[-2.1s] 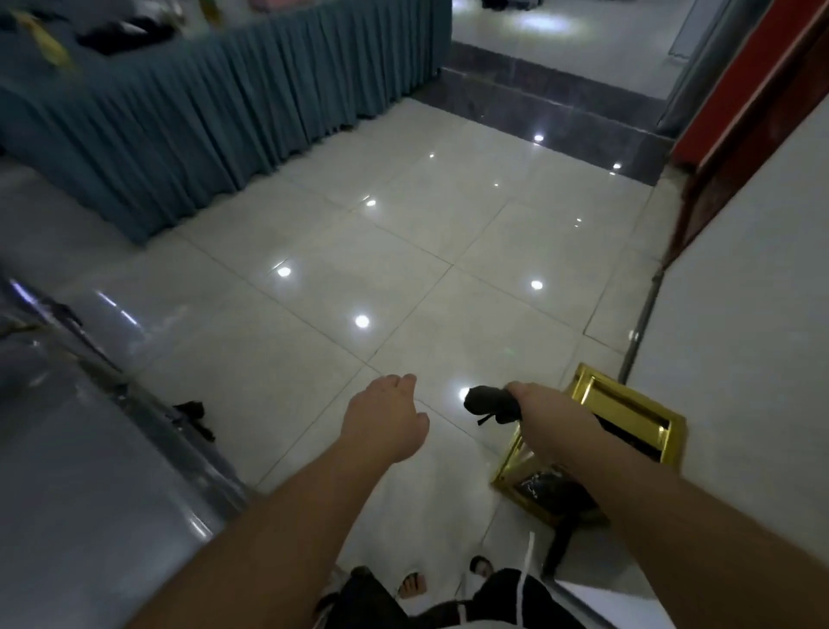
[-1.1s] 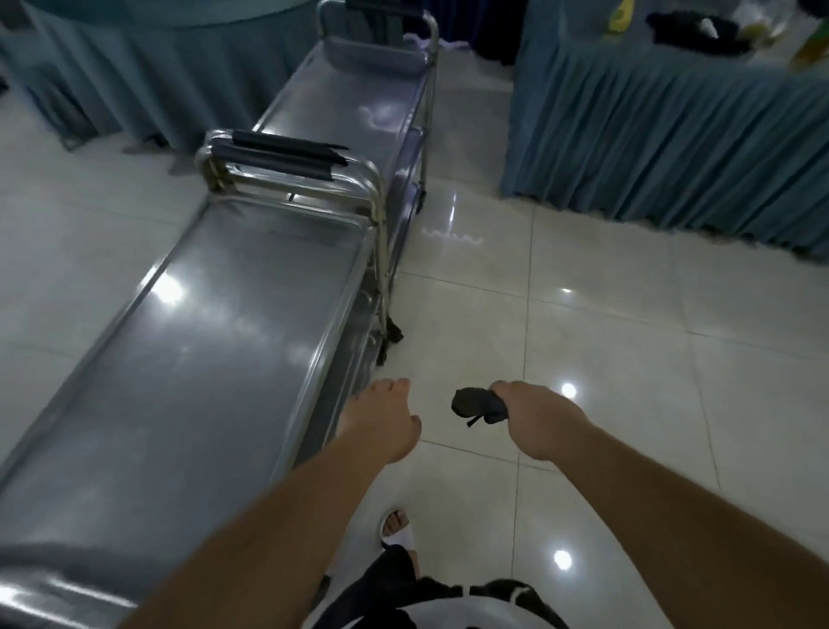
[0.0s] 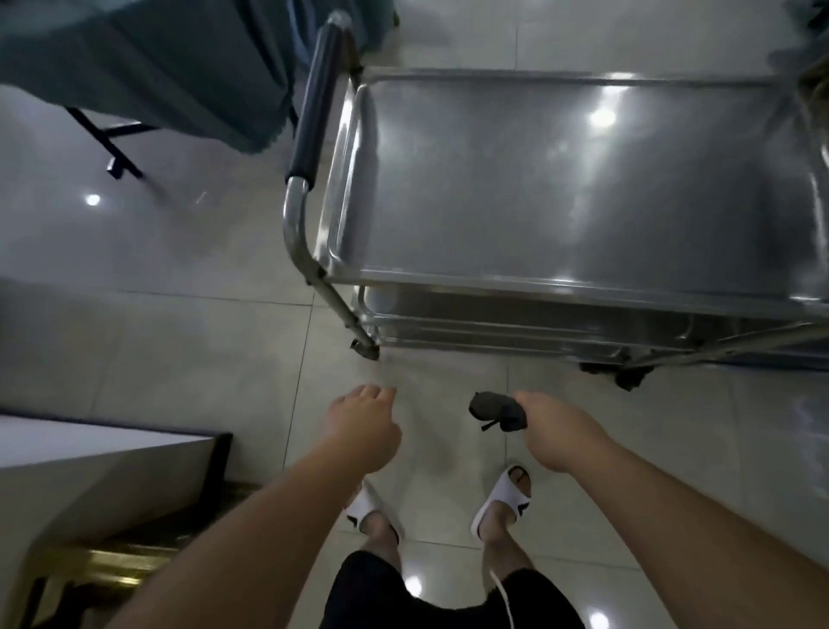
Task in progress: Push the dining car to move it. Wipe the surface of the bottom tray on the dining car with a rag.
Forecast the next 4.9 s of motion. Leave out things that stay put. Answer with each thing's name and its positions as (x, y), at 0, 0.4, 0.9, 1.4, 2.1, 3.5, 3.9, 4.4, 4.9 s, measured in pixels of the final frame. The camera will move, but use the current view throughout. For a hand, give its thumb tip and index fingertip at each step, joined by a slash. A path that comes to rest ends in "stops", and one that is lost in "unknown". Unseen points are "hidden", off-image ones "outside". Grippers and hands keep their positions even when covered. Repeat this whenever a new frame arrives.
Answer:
dark gray rag: (497, 410) (423, 391) (425, 352) (392, 307) (419, 316) (385, 307) (390, 328) (441, 335) (490, 339)
left hand: (394, 420)/(392, 384) (362, 410)/(358, 384) (374, 372)/(373, 353) (371, 347)/(360, 332) (370, 333)/(368, 338) (368, 333)/(366, 338) (368, 333)/(369, 336) (390, 374)/(381, 374) (457, 354)/(454, 353)
right hand: (537, 428)/(516, 415) (445, 403)/(434, 397) (437, 360)/(432, 352) (403, 314)/(400, 308) (411, 327)/(411, 311) (368, 315)/(364, 302) (380, 345)/(374, 329) (435, 353)/(429, 335) (484, 357)/(479, 338)

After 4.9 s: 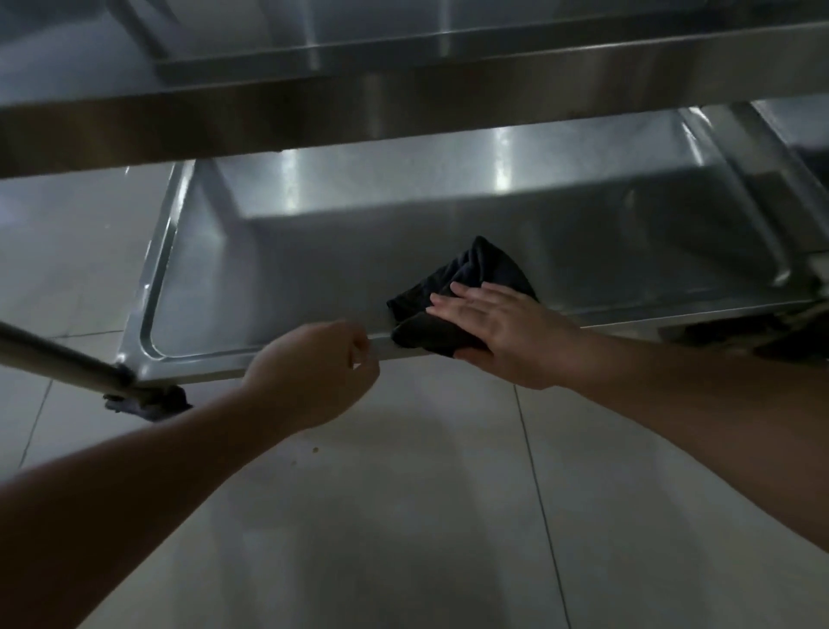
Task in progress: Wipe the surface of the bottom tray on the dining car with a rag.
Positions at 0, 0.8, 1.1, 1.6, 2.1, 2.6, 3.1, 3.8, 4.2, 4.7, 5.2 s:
dark gray rag: (460, 296) (707, 267) (627, 274) (762, 232) (704, 247) (637, 167) (712, 176) (687, 179) (531, 263) (461, 198) (538, 190)
left hand: (374, 350)/(366, 351) (558, 364)/(539, 287) (568, 355)/(540, 284) (585, 351)/(554, 289) (578, 356)/(549, 293) (568, 361)/(545, 297) (578, 356)/(556, 290) (517, 340)/(487, 273) (464, 341)/(431, 284) (464, 343)/(433, 282) (314, 333)/(278, 290)
right hand: (453, 348)/(431, 301) (696, 314)/(675, 262) (606, 310)/(595, 274) (719, 231)/(741, 206) (684, 278)/(660, 241) (607, 174)/(609, 153) (687, 171)/(702, 154) (643, 175)/(661, 164) (512, 300)/(497, 259) (429, 218)/(436, 190) (495, 191)/(515, 170)

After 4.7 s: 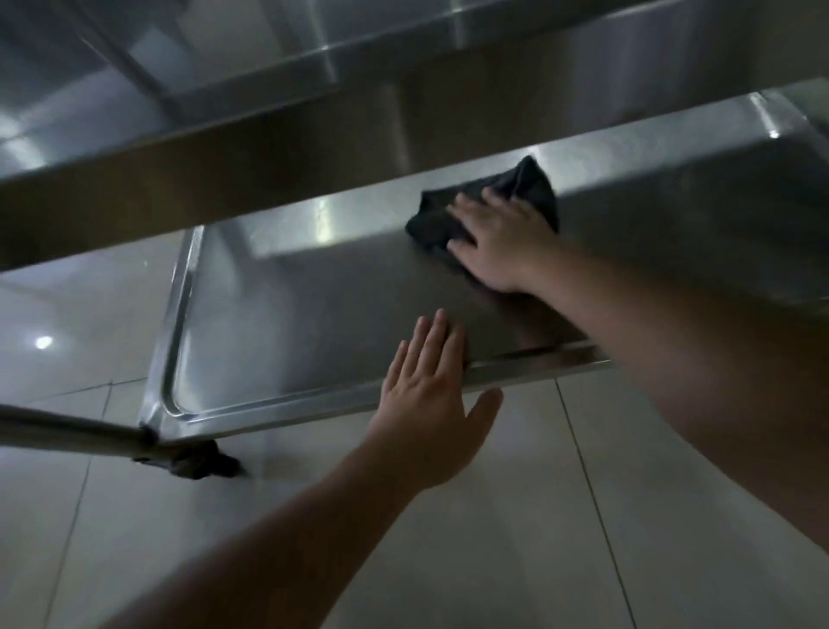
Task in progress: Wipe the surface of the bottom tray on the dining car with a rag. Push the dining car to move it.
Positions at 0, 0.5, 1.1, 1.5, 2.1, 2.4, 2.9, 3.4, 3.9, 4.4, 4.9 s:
dark gray rag: (482, 210) (571, 189) (471, 248) (305, 255) (349, 370) (379, 436) hidden hidden hidden hidden hidden
left hand: (498, 383)/(457, 312) (329, 382)/(291, 335) (325, 382)/(288, 335) (326, 382)/(294, 342) (257, 383)/(237, 354) (262, 429)/(259, 392) unknown
right hand: (448, 237)/(453, 203) (521, 197)/(542, 170) (442, 283)/(442, 244) (276, 285)/(281, 250) (369, 414)/(316, 373) (400, 450)/(351, 454) unknown

